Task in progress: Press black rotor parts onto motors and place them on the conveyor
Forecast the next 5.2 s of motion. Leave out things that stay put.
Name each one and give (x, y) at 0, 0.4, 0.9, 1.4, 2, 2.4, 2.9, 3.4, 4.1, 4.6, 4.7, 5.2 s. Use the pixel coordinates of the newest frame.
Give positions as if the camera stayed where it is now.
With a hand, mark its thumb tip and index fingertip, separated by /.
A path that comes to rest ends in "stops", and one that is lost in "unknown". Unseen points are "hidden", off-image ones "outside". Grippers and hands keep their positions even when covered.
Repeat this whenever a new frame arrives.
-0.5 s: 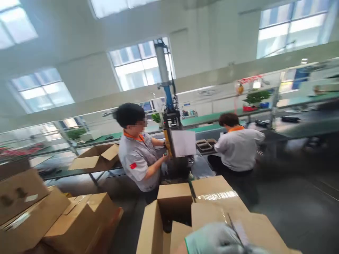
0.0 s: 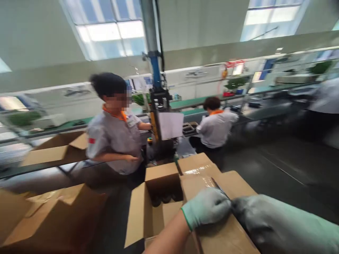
brown cardboard box: (225, 208) (240, 226) (241, 207) (241, 211) (241, 209) (250, 221) (239, 222) (239, 222) (237, 220) (238, 217) (237, 217) (244, 223)
green utility knife: hidden (271, 209) (221, 176) (219, 174) (217, 177) (272, 180) outside outside outside outside outside outside
left hand: (236, 215)/(226, 217) (261, 239)/(263, 214) (262, 232)/(266, 224) (257, 227)/(258, 227) (255, 226)/(254, 224) (270, 240)/(257, 209) (267, 236)/(250, 211) (267, 236)/(253, 210) (268, 234)/(248, 218) (267, 232)/(245, 218) (267, 232)/(246, 216) (264, 224)/(255, 209)

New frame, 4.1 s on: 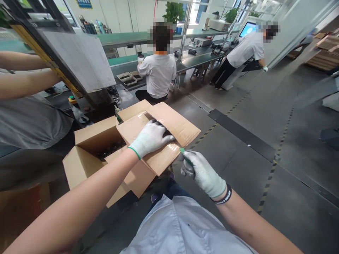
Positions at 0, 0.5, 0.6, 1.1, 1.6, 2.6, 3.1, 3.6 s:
brown cardboard box: (159, 138) (160, 135) (159, 136) (161, 136) (165, 125) (183, 127) (188, 126) (248, 83)
green utility knife: (187, 159) (192, 154) (190, 155) (194, 148) (200, 119) (209, 123) (220, 111) outside
left hand: (175, 135)/(167, 133) (175, 135)/(165, 134) (175, 135)/(166, 133) (173, 130)/(170, 125) (136, 123)/(145, 122) (162, 135)/(147, 115) (159, 129)/(157, 112) (267, 15)/(229, 18)
right hand: (183, 150)/(185, 160) (190, 148)/(188, 156) (189, 146)/(187, 155) (192, 140)/(190, 149) (199, 111)/(193, 118) (209, 122)/(210, 123) (214, 112)/(215, 112) outside

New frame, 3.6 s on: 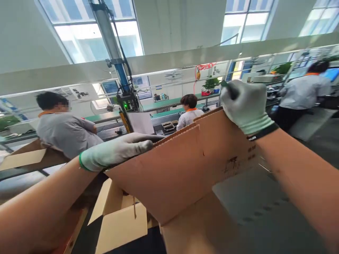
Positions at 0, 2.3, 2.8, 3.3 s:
green utility knife: (228, 87) (88, 241) outside (48, 242)
right hand: (225, 88)/(228, 100) (82, 238)/(93, 231) outside (47, 240)/(53, 241)

